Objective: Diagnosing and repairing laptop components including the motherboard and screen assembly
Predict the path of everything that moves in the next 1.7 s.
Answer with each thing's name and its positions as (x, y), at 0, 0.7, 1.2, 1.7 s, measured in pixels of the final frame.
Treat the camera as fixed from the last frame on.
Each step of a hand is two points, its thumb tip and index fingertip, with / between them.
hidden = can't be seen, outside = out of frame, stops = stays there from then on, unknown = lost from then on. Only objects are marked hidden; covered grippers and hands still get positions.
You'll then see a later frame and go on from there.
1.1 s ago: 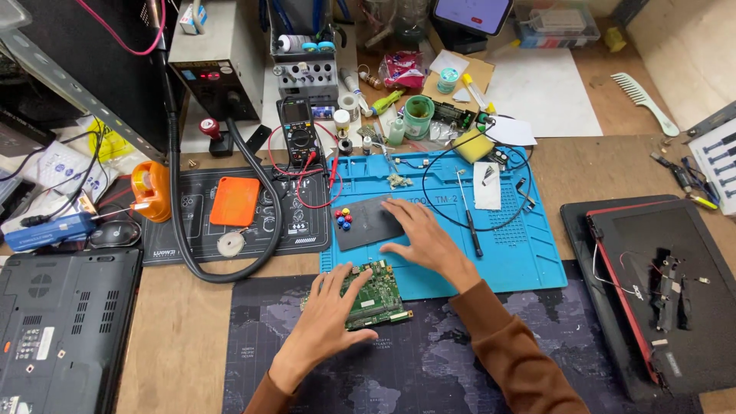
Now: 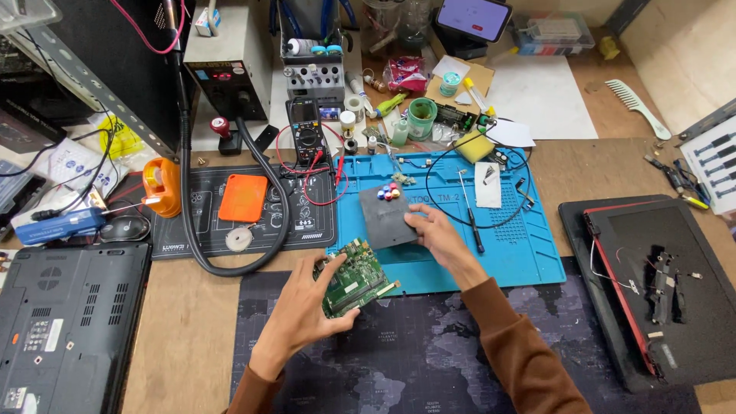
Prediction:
green laptop motherboard: (354, 279) (344, 256) (359, 245) (381, 232)
left hand: (356, 311)/(343, 255) (342, 286)/(338, 237) (355, 276)/(355, 228) (376, 262)/(377, 218)
right hand: (404, 215)/(405, 214) (394, 238)/(401, 234) (424, 250)/(431, 238) (434, 231)/(438, 234)

